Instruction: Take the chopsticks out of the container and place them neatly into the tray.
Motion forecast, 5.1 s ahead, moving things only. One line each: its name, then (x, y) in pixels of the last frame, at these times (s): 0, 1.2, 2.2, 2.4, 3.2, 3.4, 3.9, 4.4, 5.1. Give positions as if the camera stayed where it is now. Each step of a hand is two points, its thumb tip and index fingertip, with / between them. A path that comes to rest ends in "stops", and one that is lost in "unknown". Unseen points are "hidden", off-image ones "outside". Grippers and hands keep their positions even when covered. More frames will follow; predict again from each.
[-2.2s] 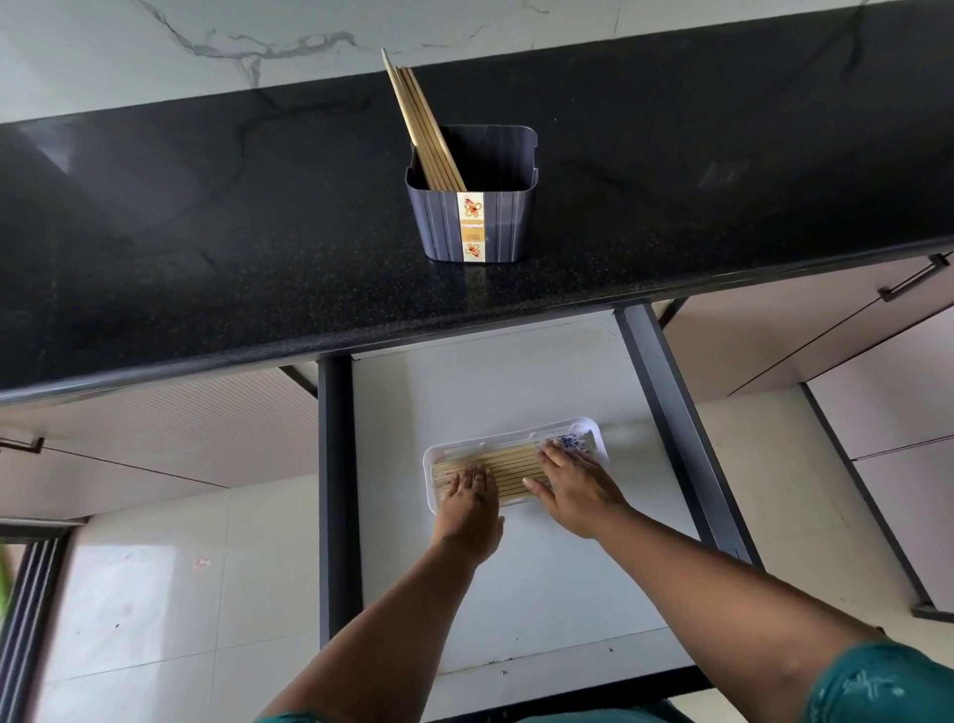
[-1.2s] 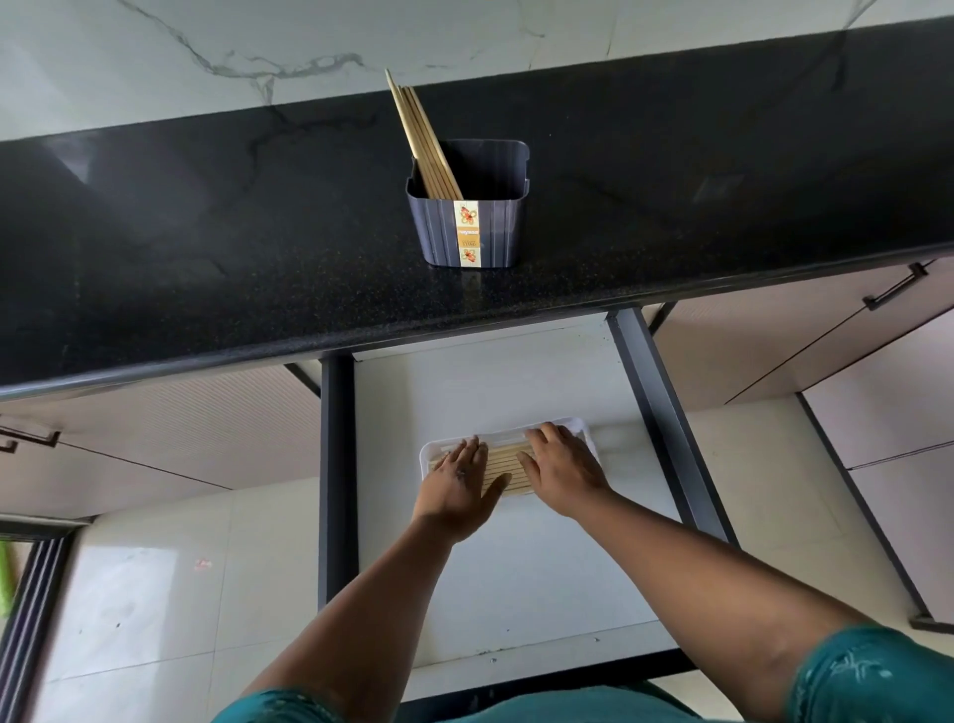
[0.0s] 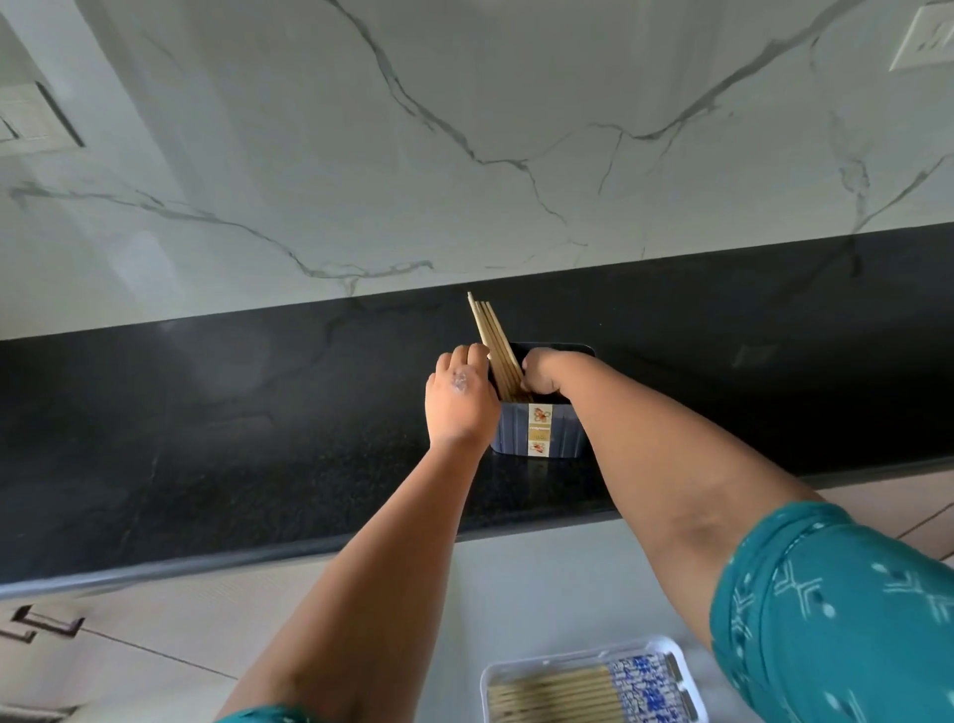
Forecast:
bunch of wooden chopsticks: (502, 358) (579, 672) (586, 706) (582, 707) (587, 712) hidden hidden hidden hidden
bunch of wooden chopsticks: (490, 349) (490, 349) (490, 349) (490, 349) (490, 349) (490, 349) (493, 337) (496, 352) (550, 518)
left hand: (479, 378)/(482, 358) (579, 658)/(595, 661) outside/(534, 686) outside/(541, 717) outside/(547, 710) (591, 704)/(565, 645) (512, 377)/(503, 361) (483, 387)/(486, 365) (585, 550)/(539, 514)
right hand: (527, 385)/(531, 386) (655, 695)/(625, 660) outside outside (627, 706)/(624, 691) (599, 652)/(604, 634) (522, 341)/(519, 354) (501, 384)/(507, 387) (611, 575)/(600, 572)

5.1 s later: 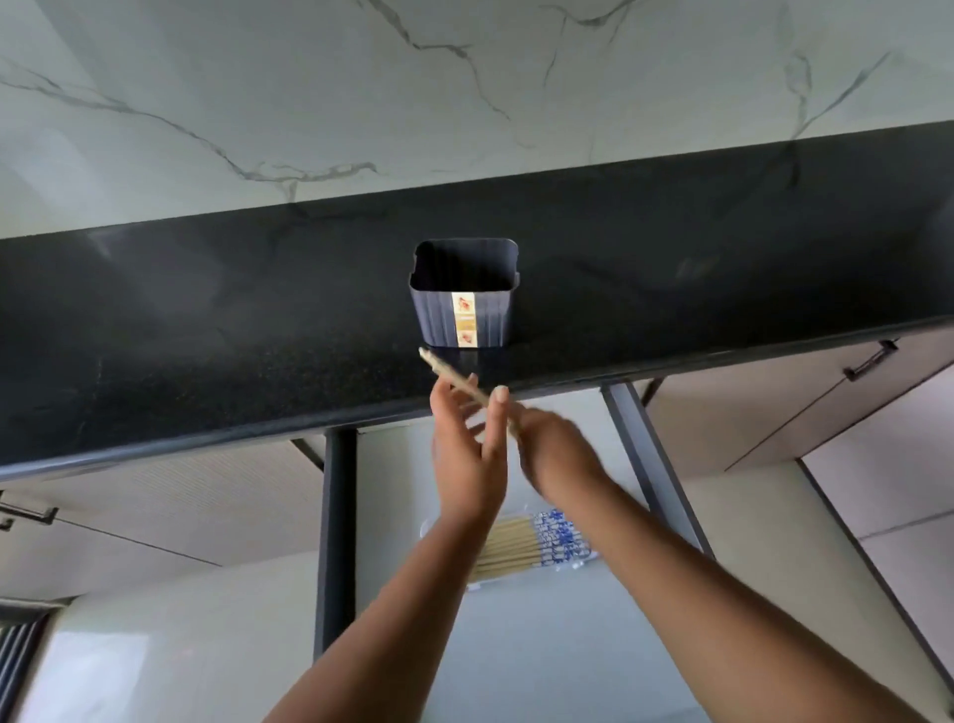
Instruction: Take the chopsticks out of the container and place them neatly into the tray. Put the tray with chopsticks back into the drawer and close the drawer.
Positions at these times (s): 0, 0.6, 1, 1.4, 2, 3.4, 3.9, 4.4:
bunch of wooden chopsticks: (474, 392) (502, 542) (498, 545) hidden hidden hidden hidden hidden
pile of blue-patterned wooden chopsticks: (519, 544) (519, 544) (519, 544) (508, 544) (509, 543) (507, 545) (511, 549) (517, 590)
white plastic tray: (513, 544) (513, 544) (504, 539) (510, 539) (509, 538) (510, 541) (512, 545) (517, 580)
left hand: (487, 399)/(453, 376) (415, 527)/(407, 518) (426, 546)/(433, 559) (424, 557)/(436, 566) (422, 540)/(430, 543) (422, 573)/(432, 572) (432, 583)/(415, 577) (454, 655)/(442, 617)
right hand: (515, 425)/(508, 426) (571, 534)/(552, 516) (553, 526)/(531, 502) (611, 522)/(596, 522) (599, 496)/(580, 513) (596, 544)/(593, 551) (590, 543)/(603, 530) (592, 605)/(599, 590)

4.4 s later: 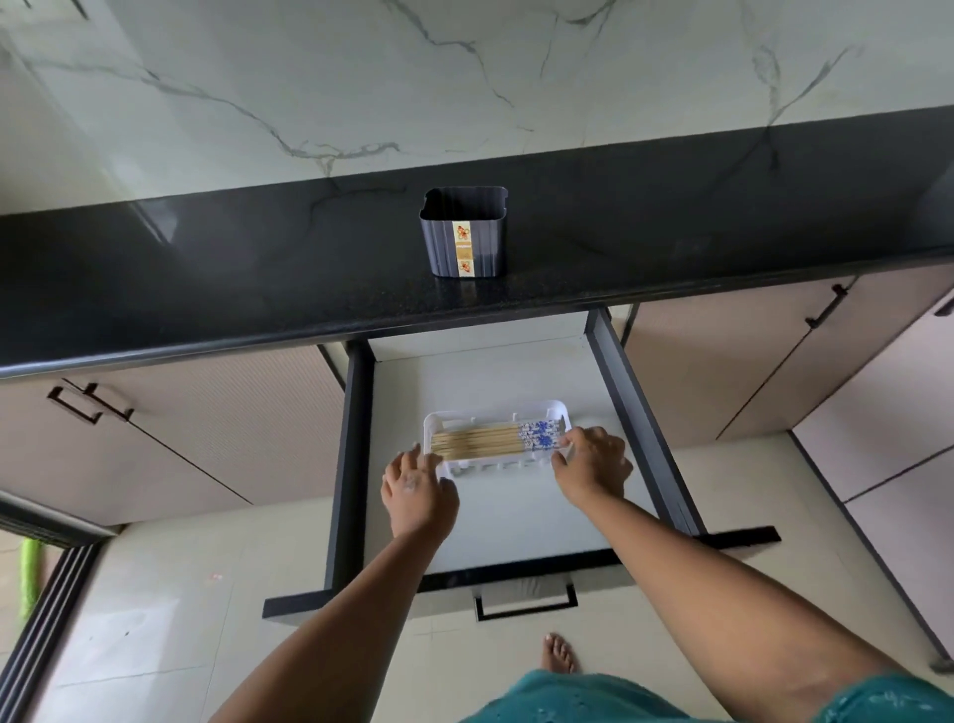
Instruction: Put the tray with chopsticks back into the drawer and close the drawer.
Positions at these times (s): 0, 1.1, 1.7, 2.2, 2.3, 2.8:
pile of blue-patterned wooden chopsticks: (495, 440) (482, 391) hidden hidden hidden hidden
white plastic tray: (496, 438) (486, 389) hidden hidden hidden hidden
kitchen drawer with black handle: (504, 459) (494, 414) (485, 349) (480, 349) (480, 347) (479, 336)
left hand: (443, 480)/(436, 459) (434, 548)/(419, 479) (460, 428)/(426, 376) (457, 370)/(419, 351) (456, 368)/(423, 352) (467, 357)/(427, 343)
right hand: (555, 455)/(561, 448) (515, 536)/(530, 475) (544, 400)/(539, 355) (514, 358)/(549, 334) (512, 355)/(545, 335) (507, 353)/(521, 336)

